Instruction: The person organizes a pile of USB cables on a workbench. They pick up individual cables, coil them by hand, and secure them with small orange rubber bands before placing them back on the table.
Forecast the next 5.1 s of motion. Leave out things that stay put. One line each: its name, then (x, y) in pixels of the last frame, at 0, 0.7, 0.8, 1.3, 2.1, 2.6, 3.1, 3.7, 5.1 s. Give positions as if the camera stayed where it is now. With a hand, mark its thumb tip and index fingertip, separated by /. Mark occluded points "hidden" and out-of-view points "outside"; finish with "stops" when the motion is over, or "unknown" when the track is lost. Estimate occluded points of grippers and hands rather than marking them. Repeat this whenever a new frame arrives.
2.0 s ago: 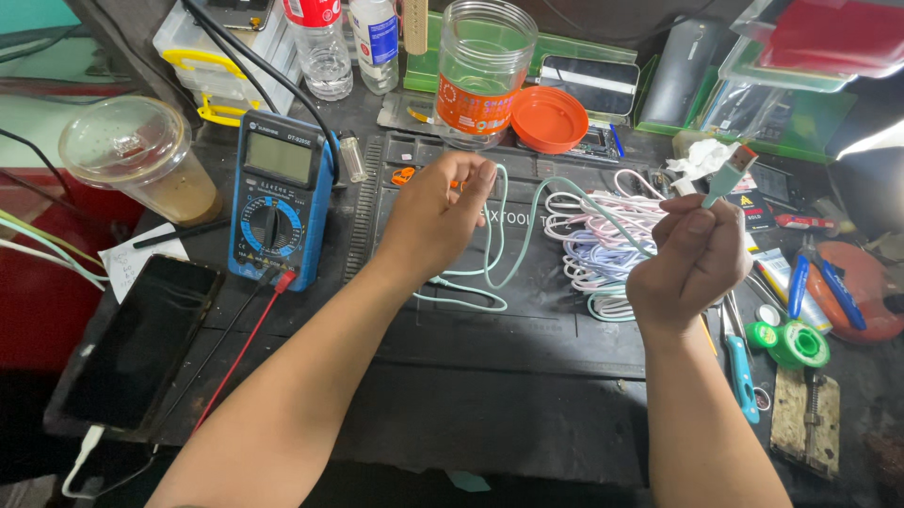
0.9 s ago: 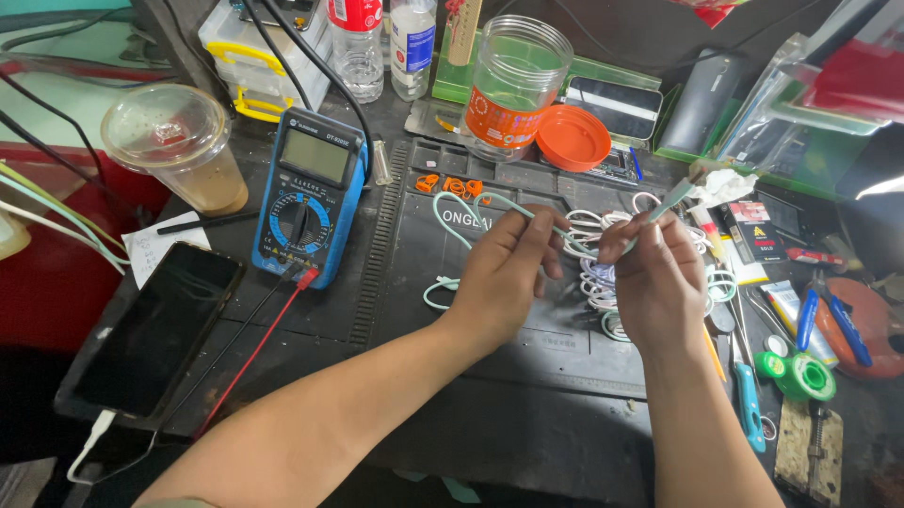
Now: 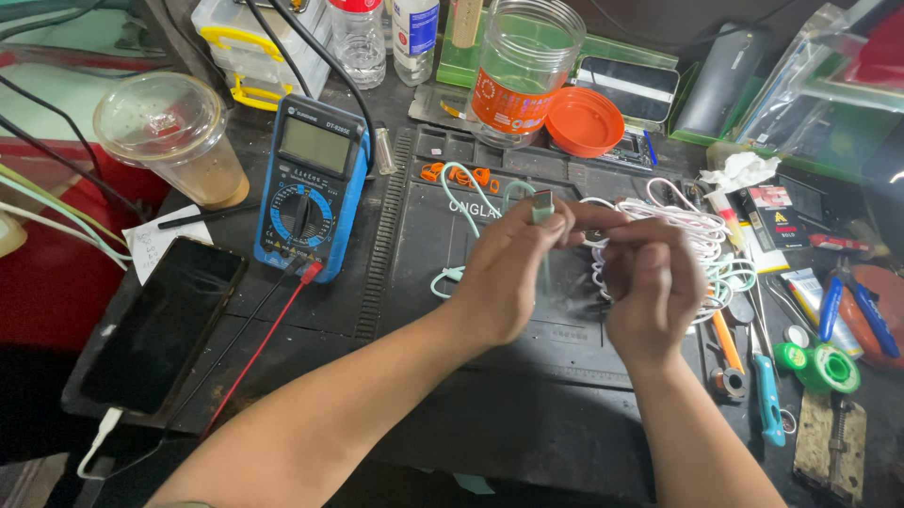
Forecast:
mint green USB cable: (530, 226) (538, 222) (524, 221) (562, 225) (529, 228) (544, 233) (550, 237) (493, 207) (515, 190)
left hand: (562, 211)/(580, 248) (575, 216)/(552, 282) (578, 235)/(558, 303) (547, 190)/(581, 207) (577, 212)/(547, 210) (575, 230)/(556, 221) (564, 214)/(587, 227) (502, 160)/(524, 138) (487, 174)/(542, 213)
right hand: (659, 246)/(613, 234) (560, 254)/(545, 196) (552, 262)/(530, 247) (576, 239)/(586, 223) (562, 250)/(539, 240) (555, 272)/(554, 242) (548, 272)/(569, 225) (520, 271)/(517, 260) (536, 276)/(525, 248)

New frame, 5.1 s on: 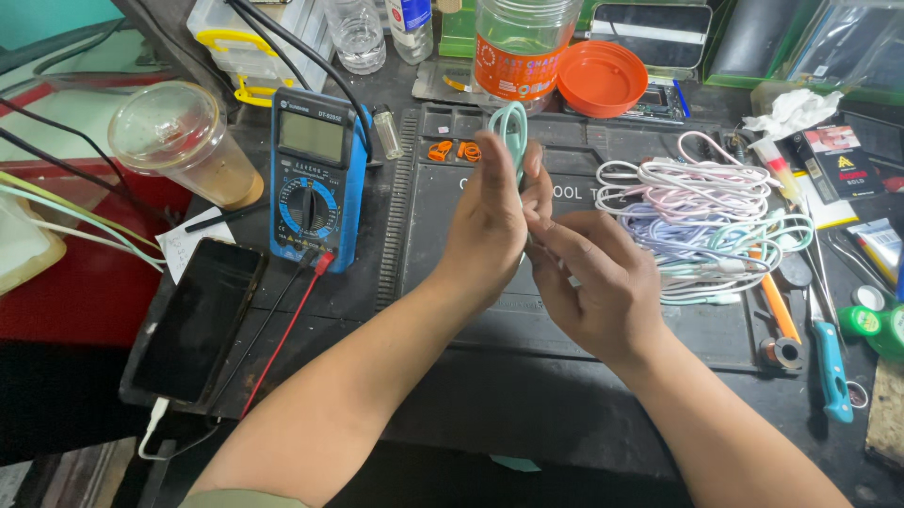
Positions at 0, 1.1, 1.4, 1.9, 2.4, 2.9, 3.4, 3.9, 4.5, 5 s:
mint green USB cable: (511, 155) (486, 145) (500, 169) (570, 222) (527, 163) (532, 159) (544, 167) (527, 175) stops
left hand: (474, 140)/(543, 178) (460, 70)/(503, 136) (519, 113)/(504, 169) (624, 274)/(618, 234) (556, 146)/(568, 174) (539, 149)/(570, 162) (574, 167)/(575, 215) (519, 125)/(556, 155) (530, 139)/(574, 170) (538, 151)/(576, 152)
right hand: (544, 246)/(529, 217) (510, 251)/(500, 224) (573, 204)/(571, 195) (575, 220)/(592, 206) (795, 171)/(698, 147) (538, 225)/(552, 201) (552, 216)/(588, 219) (554, 210)/(559, 197) (572, 214)/(563, 199) (542, 215)/(543, 195)

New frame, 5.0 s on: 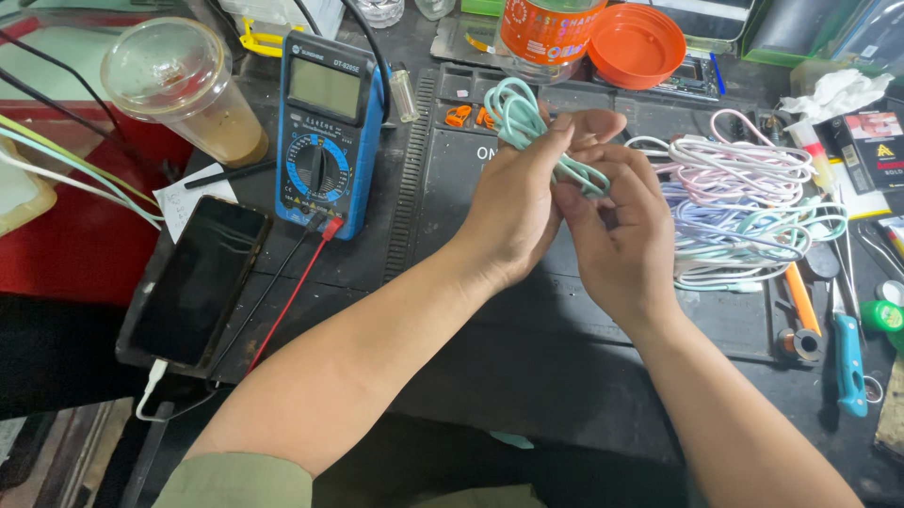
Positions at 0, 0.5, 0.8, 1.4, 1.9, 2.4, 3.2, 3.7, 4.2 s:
mint green USB cable: (551, 148) (594, 148) (627, 140) (621, 163) (618, 195) (624, 196) (638, 193) (653, 197) (665, 192)
left hand: (571, 117)/(613, 120) (594, 107)/(622, 141) (602, 114)/(576, 117) (595, 103)/(600, 133) (588, 163)/(573, 148) (612, 222)/(617, 171) (628, 199)/(609, 202) (646, 201)/(635, 207) (631, 223)/(622, 224)
right hand: (570, 188)/(572, 166) (672, 195)/(628, 208) (701, 177)/(680, 191) (675, 192)/(670, 213) (682, 188)/(702, 227) (656, 171)/(681, 222) (690, 148)/(676, 147) (665, 161)/(667, 185) (648, 173)/(665, 175)

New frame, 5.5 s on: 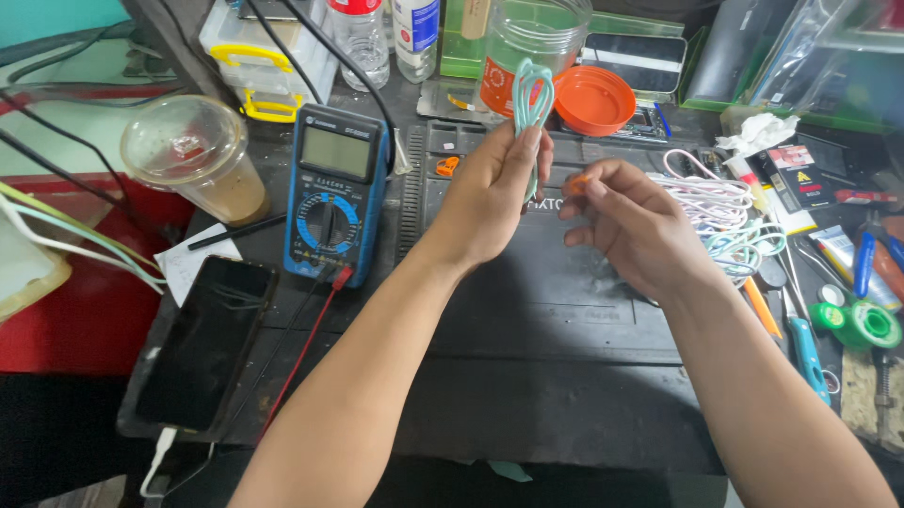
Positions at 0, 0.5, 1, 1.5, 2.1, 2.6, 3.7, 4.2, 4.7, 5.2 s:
mint green USB cable: (531, 124) (589, 175) (606, 196) (616, 219) (624, 248) (617, 239) (601, 212) (622, 227) (625, 230) (622, 192)
small orange rubber band: (576, 183) (630, 212) (634, 219) (643, 220) (656, 222) hidden (651, 235) (667, 198) (680, 218) (667, 209)
left hand: (530, 127)/(551, 161) (625, 190)/(614, 211) (633, 213)/(637, 230) (625, 221)/(609, 219) (634, 248)/(644, 226) (618, 252)/(633, 227) (648, 250)/(658, 240) (635, 244)/(658, 240) (627, 250)/(660, 221) (609, 192)/(641, 200)
right hand: (593, 185)/(581, 181) (645, 219)/(632, 218) (648, 226)/(636, 228) (633, 230)/(644, 226) (666, 233)/(648, 199) (647, 242)/(639, 227) (637, 236)/(651, 231) (672, 209)/(670, 194) (666, 215)/(647, 217) (657, 235)/(654, 186)

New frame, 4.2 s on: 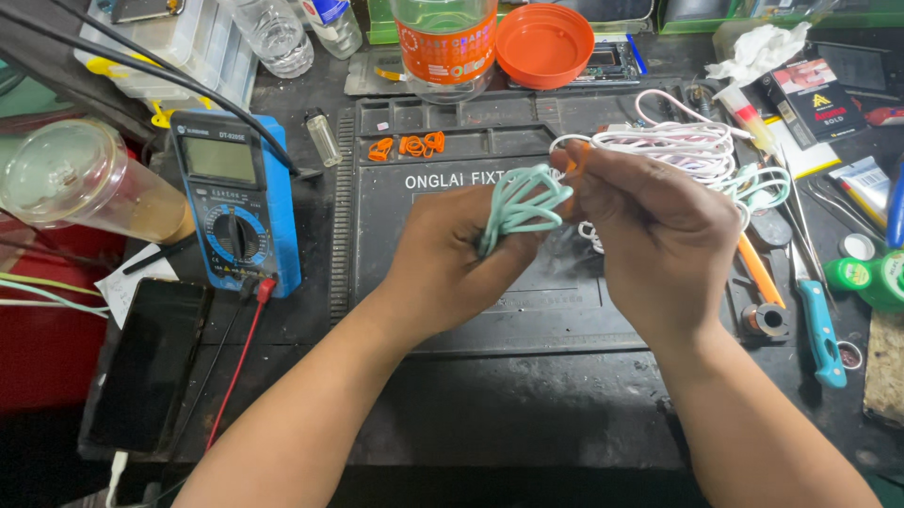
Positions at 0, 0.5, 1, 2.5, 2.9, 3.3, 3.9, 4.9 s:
mint green USB cable: (520, 207) (524, 210) (500, 168) (504, 187) (525, 182) (534, 201) (530, 235) (540, 202)
small orange rubber band: (572, 164) (593, 186) (571, 179) (570, 190) (573, 181) (560, 190) (527, 239) (543, 203)
left hand: (538, 225)/(563, 218) (529, 235)/(563, 194) (460, 175)/(542, 171) (472, 219)/(547, 182) (494, 198)/(534, 173) (516, 222)/(509, 231) (496, 216)/(508, 199) (517, 226)/(526, 188)
right hand: (582, 177)/(578, 158) (574, 185)/(560, 188) (558, 213)/(561, 149) (573, 223)/(542, 153) (549, 222)/(565, 136) (535, 234)/(546, 150) (522, 254)/(521, 226) (543, 204)/(544, 197)

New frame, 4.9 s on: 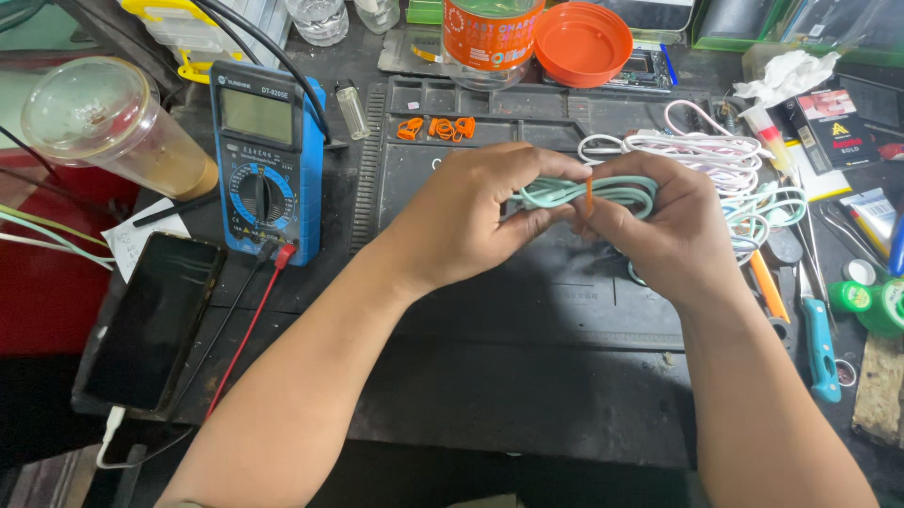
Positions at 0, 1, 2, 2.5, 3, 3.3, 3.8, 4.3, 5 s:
mint green USB cable: (586, 193) (589, 191) (588, 148) (591, 149) (559, 148) (558, 149) (557, 156) (551, 164) (555, 157)
small orange rubber band: (589, 195) (581, 189) (595, 148) (595, 149) (562, 148) (559, 149) (557, 156) (553, 164) (557, 157)
left hand: (566, 214)/(582, 176) (568, 181)/(563, 179) (535, 134)/(551, 105) (532, 123)/(548, 137) (507, 111)/(527, 123) (503, 111)/(524, 122) (501, 104)/(508, 117) (507, 109)/(525, 113) (506, 107)/(521, 98)
right hand: (584, 197)/(585, 191) (575, 199)/(586, 184) (664, 131)/(650, 170) (656, 148)/(622, 148) (594, 183)/(610, 166) (594, 180)/(602, 176) (610, 215)/(605, 217) (563, 203)/(581, 190) (587, 185)/(593, 238)

